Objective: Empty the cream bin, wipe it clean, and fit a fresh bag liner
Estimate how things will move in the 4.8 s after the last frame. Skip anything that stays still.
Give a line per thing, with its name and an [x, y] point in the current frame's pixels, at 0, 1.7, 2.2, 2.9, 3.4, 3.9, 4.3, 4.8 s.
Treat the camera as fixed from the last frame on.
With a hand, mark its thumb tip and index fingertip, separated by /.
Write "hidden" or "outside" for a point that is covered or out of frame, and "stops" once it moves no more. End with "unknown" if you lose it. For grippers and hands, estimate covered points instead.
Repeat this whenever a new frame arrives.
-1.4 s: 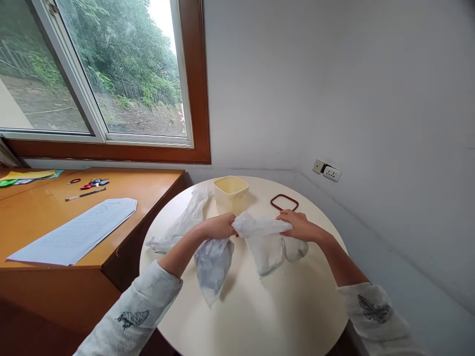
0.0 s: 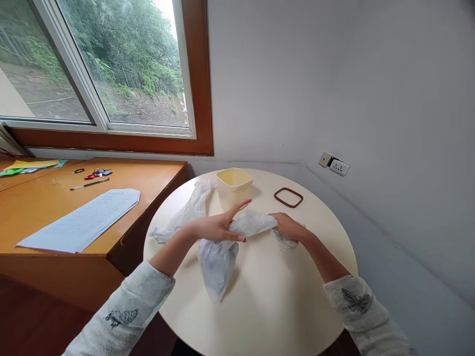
white plastic bag with trash: [237, 235] [229, 264] [253, 229] stops
left hand: [245, 239]/[251, 202] [265, 225]/[269, 232] unknown
right hand: [275, 228]/[271, 230] [246, 245]/[244, 253] [269, 214]/[261, 208] stops

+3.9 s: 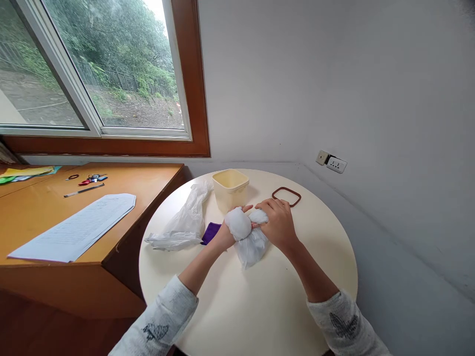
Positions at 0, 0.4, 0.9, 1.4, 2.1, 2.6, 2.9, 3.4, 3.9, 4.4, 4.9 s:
white plastic bag with trash: [248, 234] [248, 234] [248, 234] [248, 234] [247, 235] [246, 223] [246, 227] [246, 233] [247, 240] [251, 243] [261, 244]
left hand: [256, 225]/[253, 206] [256, 224]/[253, 207] [256, 224]/[254, 206] [257, 225]/[257, 210] [254, 226]/[246, 209] [248, 223]/[241, 211] unknown
right hand: [262, 216]/[256, 211] [263, 217]/[256, 210] [262, 217]/[256, 210] [262, 216]/[255, 211] [265, 216]/[255, 206] [293, 190]/[286, 180] [297, 188]/[291, 179] [261, 209]/[256, 206] [250, 229]/[251, 231] [260, 225]/[262, 228] [262, 220]/[261, 218]

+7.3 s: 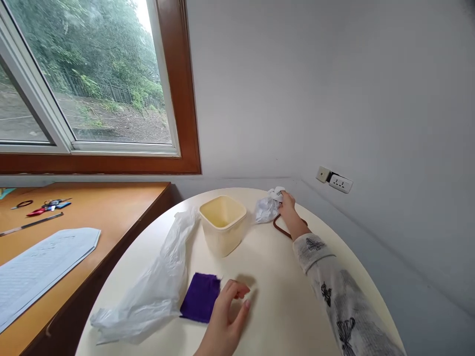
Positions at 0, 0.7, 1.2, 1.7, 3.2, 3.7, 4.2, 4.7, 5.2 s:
cream plastic bin: [223, 224] [223, 224] [223, 224] [223, 224] [265, 274] [273, 291] [269, 288] [265, 287] [262, 290]
purple cloth: [200, 297] [200, 297] [200, 297] [206, 297] [300, 271] [302, 272] [304, 274] [258, 296] [242, 300]
brown bin rim ring: [287, 226] [287, 226] [297, 240] [304, 267] stops
left hand: [249, 299]/[250, 299] [249, 299]/[251, 297] [230, 300]/[236, 294] [222, 344]/[236, 314] outside outside/[264, 309] outside/[265, 310] [266, 353]/[245, 299] outside/[237, 310]
right hand: [280, 191]/[282, 193] [288, 199]/[286, 198] [295, 260]/[292, 252] [289, 296]/[280, 283] [297, 279]/[293, 266] unknown

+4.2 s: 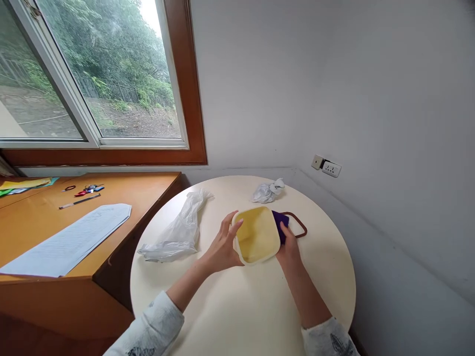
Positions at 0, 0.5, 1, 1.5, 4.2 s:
cream plastic bin: [257, 235] [254, 232] [251, 233] [248, 230] [244, 222]
purple cloth: [281, 223] [247, 230] [238, 240] [233, 219] [227, 223]
left hand: [251, 261]/[244, 220] [248, 256]/[234, 217] [246, 260]/[229, 221] [243, 255]/[221, 216] [240, 247]/[215, 210]
right hand: [280, 220]/[279, 216] [244, 225]/[241, 220] [235, 244]/[238, 238] [234, 239]/[224, 228] [229, 233]/[222, 236]

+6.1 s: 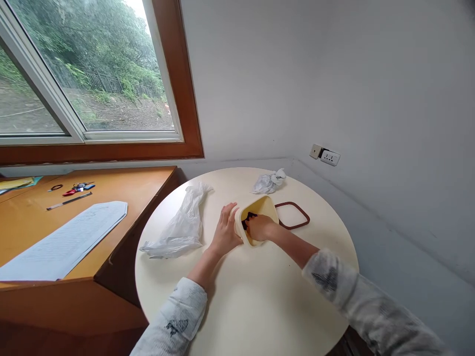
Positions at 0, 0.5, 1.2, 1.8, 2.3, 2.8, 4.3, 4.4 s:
cream plastic bin: [257, 220] [251, 213] [249, 210] [254, 215] [253, 214] [249, 208] hidden [236, 203]
purple cloth: [250, 233] [254, 233] [238, 228] [246, 225] [251, 222] [259, 231] [246, 212] [259, 195]
left hand: [248, 234]/[240, 208] [248, 233]/[231, 199] [240, 224]/[225, 203] [247, 232]/[235, 206] [248, 232]/[233, 205] [247, 229]/[226, 200] unknown

